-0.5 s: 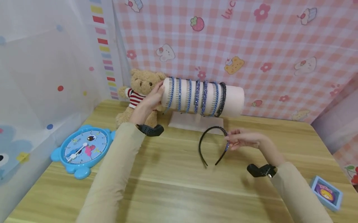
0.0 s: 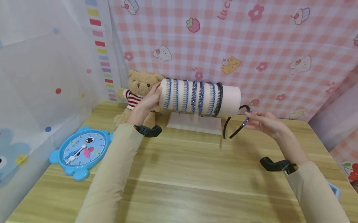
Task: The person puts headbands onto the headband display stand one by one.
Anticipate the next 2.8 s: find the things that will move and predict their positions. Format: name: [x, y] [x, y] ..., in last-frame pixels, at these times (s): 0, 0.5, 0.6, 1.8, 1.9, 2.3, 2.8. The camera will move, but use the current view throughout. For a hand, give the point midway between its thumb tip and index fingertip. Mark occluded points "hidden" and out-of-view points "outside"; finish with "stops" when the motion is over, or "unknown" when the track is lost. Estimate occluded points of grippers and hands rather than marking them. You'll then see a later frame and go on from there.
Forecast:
black headband with blue rhinestones: [238, 121] [236, 100] [234, 99] [235, 101] [234, 100] [230, 99] [230, 99]
right hand: [242, 117] [230, 105] [228, 106] [229, 97] [228, 99] [224, 100] [226, 101]

